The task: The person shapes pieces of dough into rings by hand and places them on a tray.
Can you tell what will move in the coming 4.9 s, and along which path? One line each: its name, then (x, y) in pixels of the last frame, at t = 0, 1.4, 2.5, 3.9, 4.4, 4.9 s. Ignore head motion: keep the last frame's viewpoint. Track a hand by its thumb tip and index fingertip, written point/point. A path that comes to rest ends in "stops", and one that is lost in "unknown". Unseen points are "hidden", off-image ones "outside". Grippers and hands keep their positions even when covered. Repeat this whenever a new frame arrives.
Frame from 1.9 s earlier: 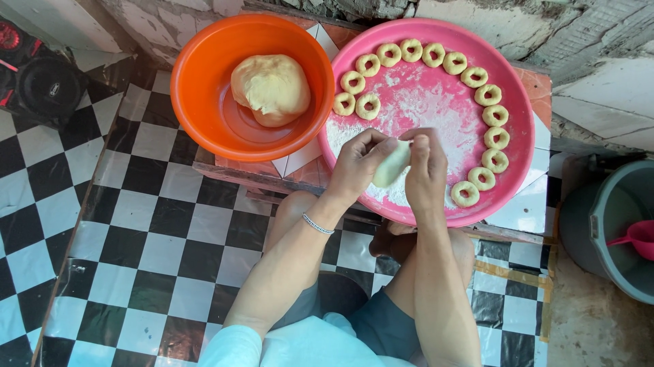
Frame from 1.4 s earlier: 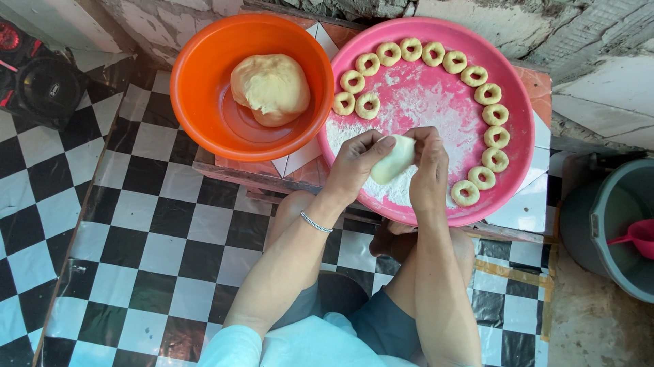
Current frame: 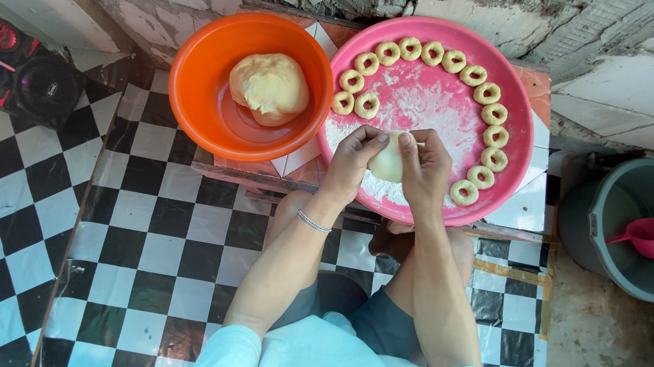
left hand: (389, 136)/(389, 139) (392, 137)/(393, 147) (394, 142)/(394, 149) (399, 144)/(398, 152) (403, 156)/(404, 152) (394, 140)/(395, 153)
right hand: (411, 136)/(406, 140) (424, 135)/(415, 138) (420, 134)/(415, 139) stops

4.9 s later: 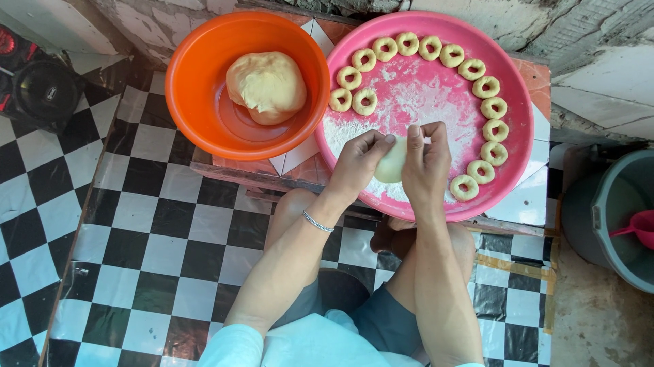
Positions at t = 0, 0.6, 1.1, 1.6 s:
left hand: (392, 136)/(393, 150) (386, 132)/(386, 151) (387, 133)/(382, 157) (396, 140)/(389, 160)
right hand: (424, 129)/(418, 136) (412, 131)/(399, 141) (414, 129)/(392, 140) (435, 129)/(399, 143)

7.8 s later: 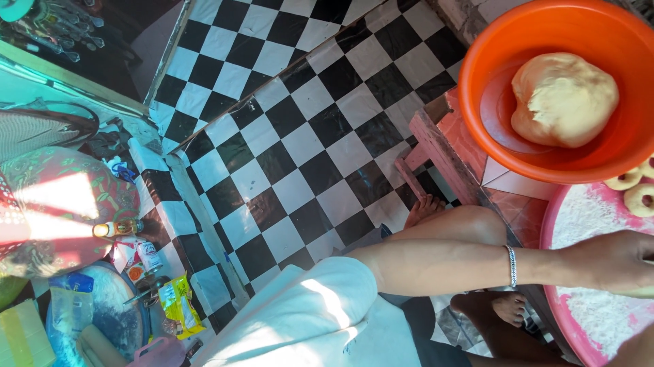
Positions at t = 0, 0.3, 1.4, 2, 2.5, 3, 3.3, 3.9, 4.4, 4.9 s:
small flattened piece of pale dough: hidden outside outside outside outside outside outside outside (634, 279) outside

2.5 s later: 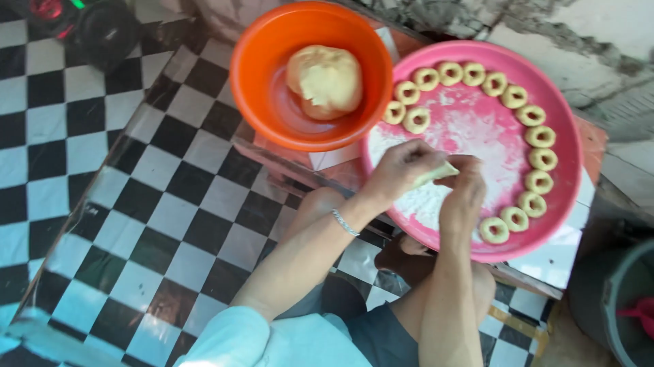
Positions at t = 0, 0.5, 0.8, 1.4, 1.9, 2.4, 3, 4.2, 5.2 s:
small flattened piece of pale dough: (433, 174) (441, 180) (438, 187) (431, 179) (424, 187) (437, 184) (435, 185) (437, 183) (441, 183)
left hand: (443, 158)/(441, 158) (451, 162)/(444, 172) (450, 164)/(448, 165) (442, 154)/(439, 144) (437, 155)/(430, 141) (446, 158)/(441, 147) (446, 156)/(444, 162) (443, 151)/(439, 159) (448, 163)/(444, 172)
right hand: (474, 164)/(444, 162) (507, 168)/(460, 155) (486, 162)/(468, 171) (474, 161)/(441, 166) (454, 159)/(443, 174) (476, 160)/(460, 171) (460, 161)/(461, 168) (468, 159)/(456, 171) (475, 160)/(457, 177)

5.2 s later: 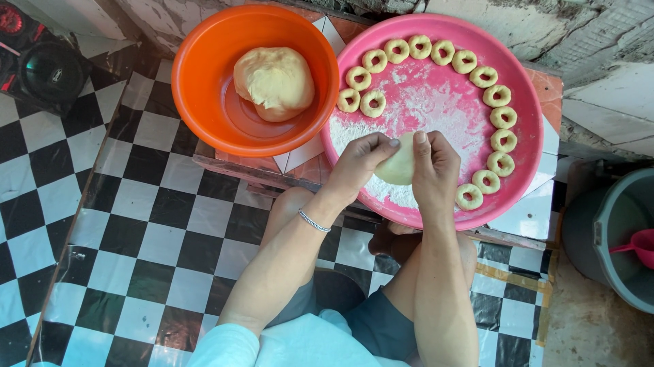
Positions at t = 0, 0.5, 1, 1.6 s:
small flattened piece of pale dough: (398, 162) (391, 161) (387, 167) (381, 167)
left hand: (398, 142)/(398, 151) (393, 135)/(392, 143) (394, 135)/(394, 144) (388, 137)/(388, 131)
right hand: (424, 133)/(413, 153) (411, 135)/(404, 143) (407, 137)/(402, 147) (397, 144)/(392, 149)

